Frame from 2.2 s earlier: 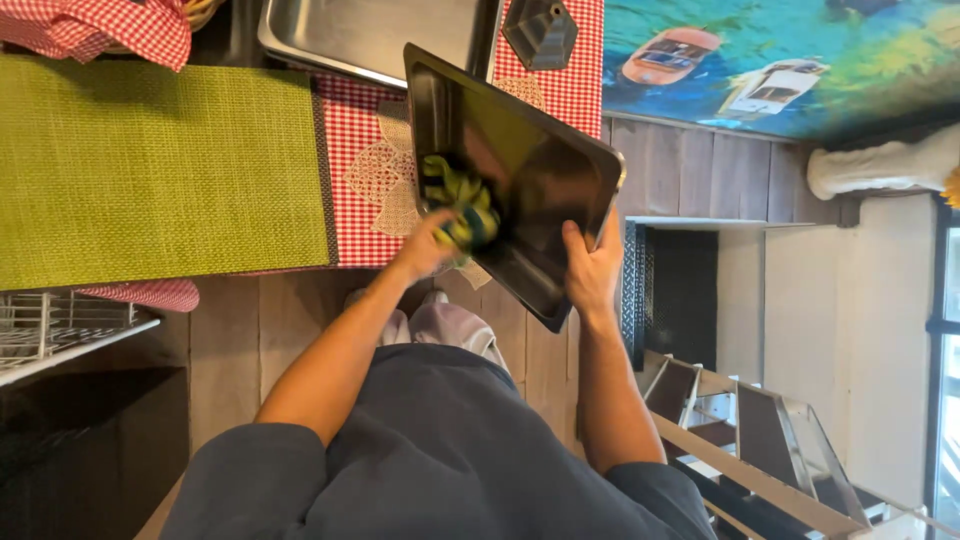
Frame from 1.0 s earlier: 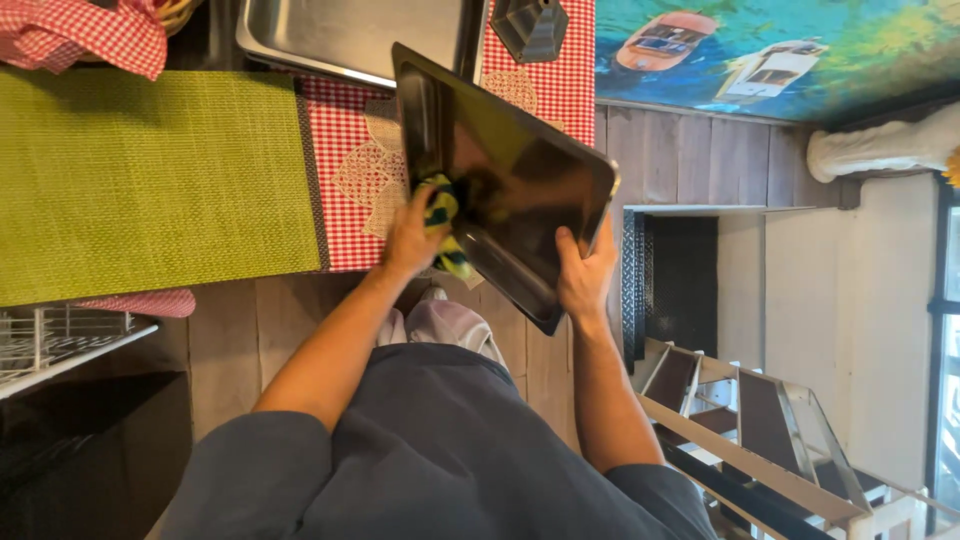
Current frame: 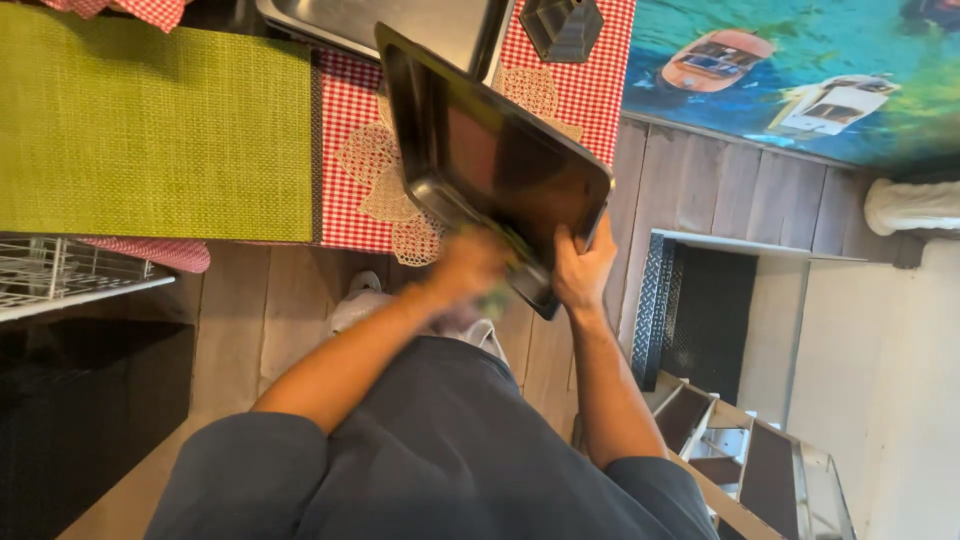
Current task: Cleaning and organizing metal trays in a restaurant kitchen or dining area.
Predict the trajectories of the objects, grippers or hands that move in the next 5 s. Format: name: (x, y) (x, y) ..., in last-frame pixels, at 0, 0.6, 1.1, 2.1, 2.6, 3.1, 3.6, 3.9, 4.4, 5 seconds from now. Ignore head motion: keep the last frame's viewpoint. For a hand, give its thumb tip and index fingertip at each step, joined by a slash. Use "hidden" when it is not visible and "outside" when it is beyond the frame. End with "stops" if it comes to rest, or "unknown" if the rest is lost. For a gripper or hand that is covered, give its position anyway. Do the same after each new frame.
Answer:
rectangular stainless steel tray: (494, 168) (496, 182) (472, 182) (492, 159) (488, 134) (486, 142) (491, 140) (494, 145) (488, 149) (482, 161)
yellow and green striped cloth: (492, 273) (444, 240) (373, 159) (416, 186) (428, 174) (458, 211) (420, 171) (414, 164) (424, 172) (467, 232)
left hand: (504, 270)/(508, 257) (434, 206)/(441, 197) (396, 153)/(347, 94) (419, 202)/(409, 161) (457, 190)/(432, 170) (474, 217)/(446, 186) (427, 172)/(401, 161) (427, 183)/(402, 152) (415, 189)/(401, 164) (483, 260)/(463, 227)
right hand: (565, 223)/(574, 201) (569, 217)/(581, 175) (509, 165)/(497, 95) (562, 196)/(560, 139) (567, 155)/(536, 79) (570, 148)/(536, 75) (566, 154)/(536, 82) (564, 163)/(532, 84) (554, 171)/(521, 95) (541, 179)/(509, 102)

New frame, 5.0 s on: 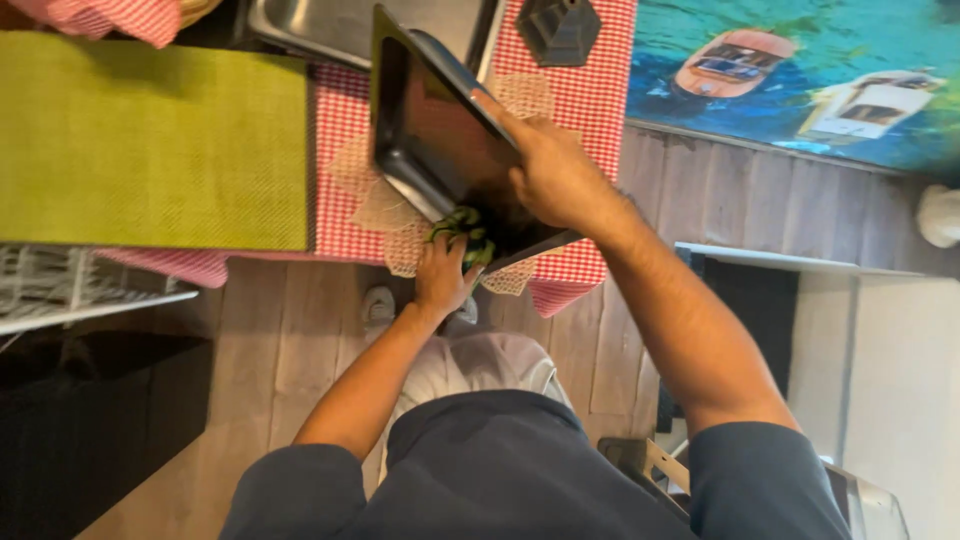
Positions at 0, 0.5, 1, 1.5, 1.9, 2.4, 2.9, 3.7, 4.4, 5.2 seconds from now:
rectangular stainless steel tray: (454, 150) (480, 144) (463, 138) (423, 169) (425, 139) (416, 138) (416, 150) (410, 146) (394, 144) (355, 137)
yellow and green striped cloth: (462, 237) (463, 240) (411, 201) (337, 137) (343, 122) (360, 142) (393, 180) (402, 191) (443, 240) (366, 152)
left hand: (480, 266)/(458, 232) (474, 259)/(458, 225) (431, 220)/(387, 167) (335, 147)/(288, 97) (329, 120)/(313, 68) (368, 167)/(352, 139) (394, 195)/(382, 180) (421, 219)/(399, 193) (415, 226)/(408, 214) (382, 197)/(376, 189)
right hand: (521, 169)/(478, 85) (533, 256)/(554, 196) (558, 151)/(570, 55) (412, 144)/(376, 63) (483, 163)/(447, 87) (496, 155)/(463, 94) (491, 157)/(457, 89) (488, 155)/(451, 84) (482, 170)/(446, 97) (444, 180)/(406, 104)

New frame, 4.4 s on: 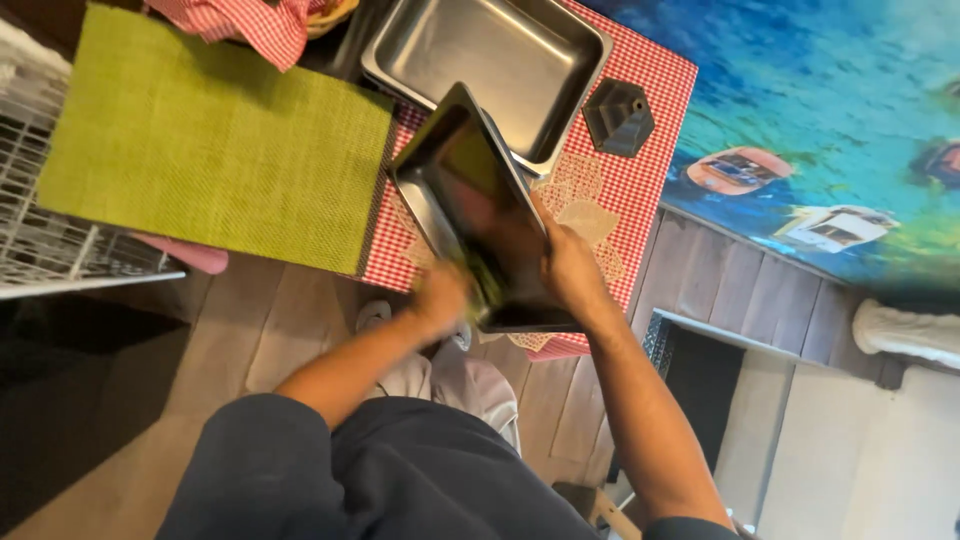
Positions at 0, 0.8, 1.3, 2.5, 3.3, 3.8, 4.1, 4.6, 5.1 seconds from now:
rectangular stainless steel tray: (480, 218) (453, 208) (454, 209) (450, 243) (482, 248) (492, 252) (524, 225) (523, 256) (525, 263)
yellow and green striped cloth: (473, 288) (425, 197) (421, 188) (534, 194) (533, 217) (541, 191) (514, 277) (576, 229) (528, 182)
left hand: (450, 270)/(445, 257) (432, 242)/(425, 232) (424, 223)/(413, 213) (529, 226)/(530, 195) (524, 248)/(549, 225) (533, 226)/(548, 181) (480, 306)/(529, 282) (558, 301)/(594, 278) (521, 217)/(531, 174)
right hand: (552, 256)/(539, 191) (524, 263)/(510, 195) (521, 267)/(508, 194) (531, 296)/(523, 263) (570, 280)/(544, 266) (560, 314)/(551, 295) (580, 300)/(576, 290) (586, 309)/(586, 279) (587, 334)/(583, 294)

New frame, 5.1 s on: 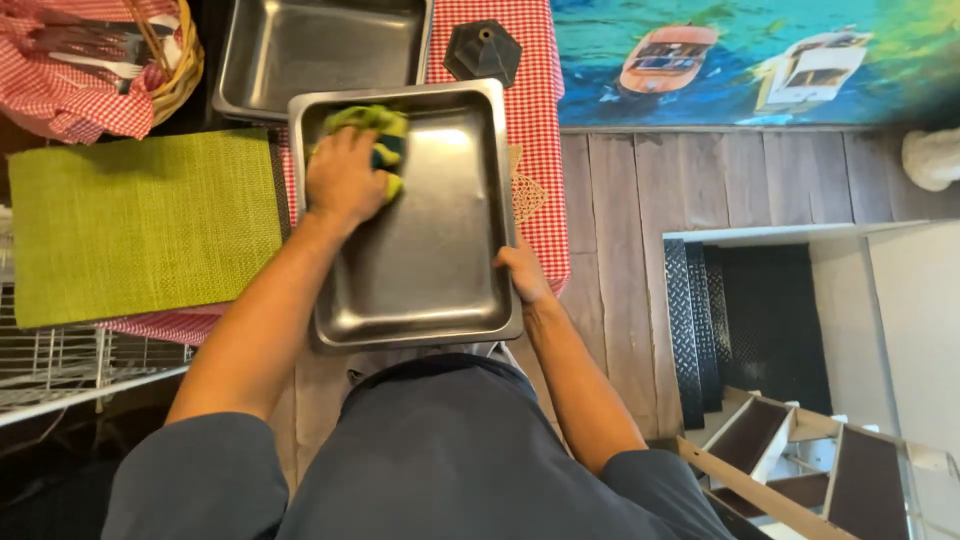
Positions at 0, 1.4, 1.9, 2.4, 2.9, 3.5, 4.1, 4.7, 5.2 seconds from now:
rectangular stainless steel tray: (410, 216) (438, 232) (454, 167) (454, 140) (508, 94) (559, 54) (503, 56) (434, 175) (512, 121)
yellow and green striped cloth: (370, 139) (519, 78) (350, 80) (359, 55) (345, 126) (360, 91) (348, 125) (334, 66) (366, 120)
left hand: (381, 174)/(372, 131) (484, 107)/(520, 59) (355, 79)/(320, 51) (350, 29)/(321, 13) (341, 121)/(328, 106) (342, 83)/(342, 84) (348, 123)/(341, 113) (325, 109)/(338, 46) (354, 169)/(342, 153)
right hand: (498, 260)/(484, 225) (541, 263)/(524, 223) (528, 247)/(526, 212) (520, 247)/(523, 203) (531, 219)/(549, 192) (524, 206)/(542, 183) (623, 200)/(598, 150) (543, 174)/(542, 145) (571, 196)/(571, 159)

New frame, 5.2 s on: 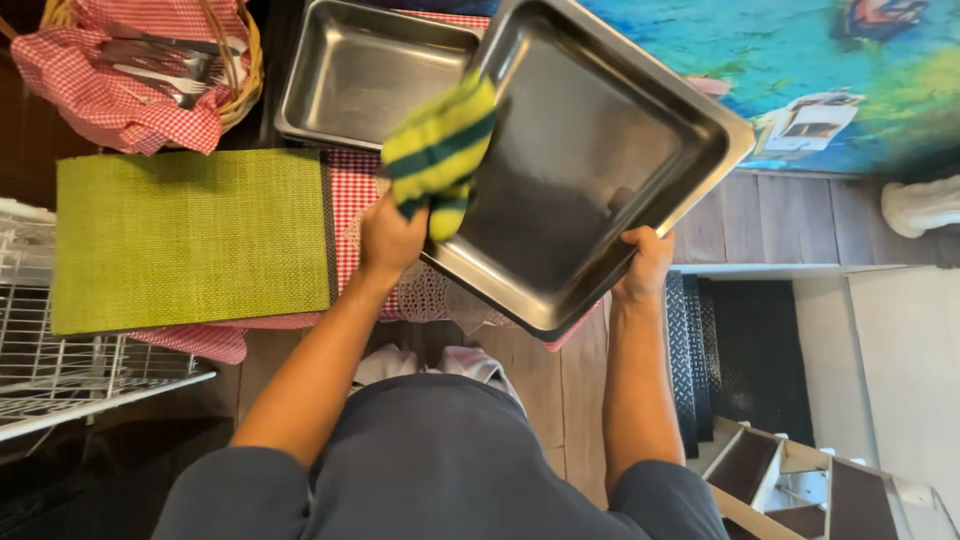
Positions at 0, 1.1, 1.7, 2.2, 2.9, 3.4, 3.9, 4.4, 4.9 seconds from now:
rectangular stainless steel tray: (578, 162) (577, 167) (578, 163) (531, 166) (484, 167) (517, 194) (468, 239) (487, 219) (475, 259)
yellow and green striped cloth: (441, 153) (449, 182) (442, 192) (439, 164) (434, 272) (344, 203) (400, 190) (368, 191) (475, 172)
left hand: (426, 197)/(414, 182) (436, 194)/(414, 171) (431, 200)/(413, 177) (427, 185)/(428, 138) (419, 273)/(449, 254) (314, 173)/(316, 150) (395, 235)/(393, 202) (323, 172)/(368, 160) (479, 196)/(475, 163)
right hand: (630, 234)/(631, 200) (628, 235)/(635, 208) (627, 228)/(633, 202) (598, 204)/(589, 189) (608, 185)/(588, 169) (590, 251)/(562, 228) (520, 300)/(514, 284) (549, 247)/(549, 259) (526, 255)/(533, 259)

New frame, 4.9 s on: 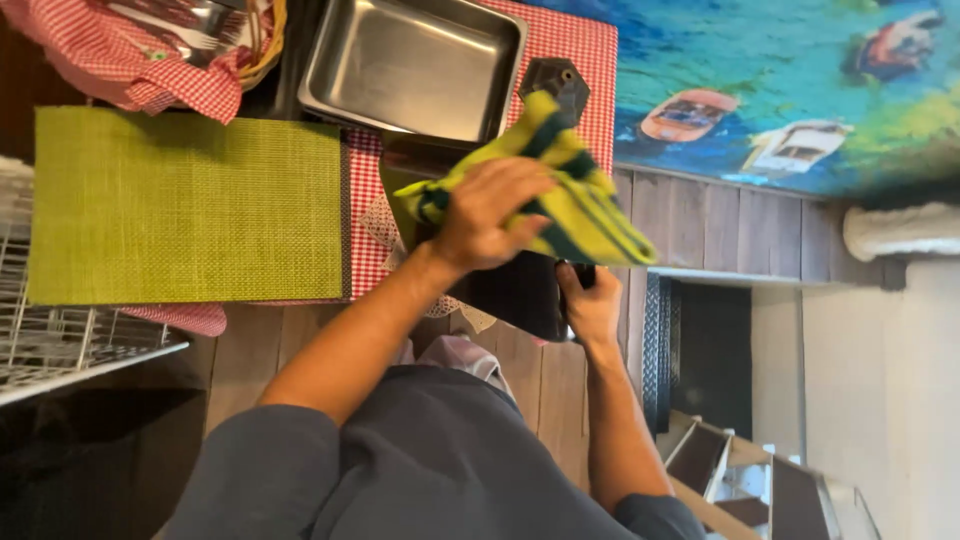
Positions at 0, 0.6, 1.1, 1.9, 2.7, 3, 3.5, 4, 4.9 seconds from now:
rectangular stainless steel tray: (507, 262) (501, 239) (502, 236) (469, 243) (442, 197) (490, 232) (524, 257) (552, 255) (584, 287)
yellow and green striped cloth: (547, 187) (434, 146) (451, 154) (520, 162) (502, 176) (438, 96) (479, 139) (517, 141) (621, 231)
left hand: (549, 212)/(548, 178) (428, 169)/(425, 142) (446, 151)/(442, 141) (525, 155)/(513, 105) (517, 207)/(499, 169) (412, 105)/(401, 89) (465, 142)/(458, 123) (497, 152)/(481, 140) (628, 250)/(624, 226)
right hand: (562, 264)/(564, 267) (552, 263)/(558, 268) (561, 264)/(563, 270) (526, 242)/(540, 209) (571, 198)/(535, 170) (646, 235)/(564, 222) (687, 247)/(594, 223) (704, 228)/(611, 205) (722, 233)/(628, 228)

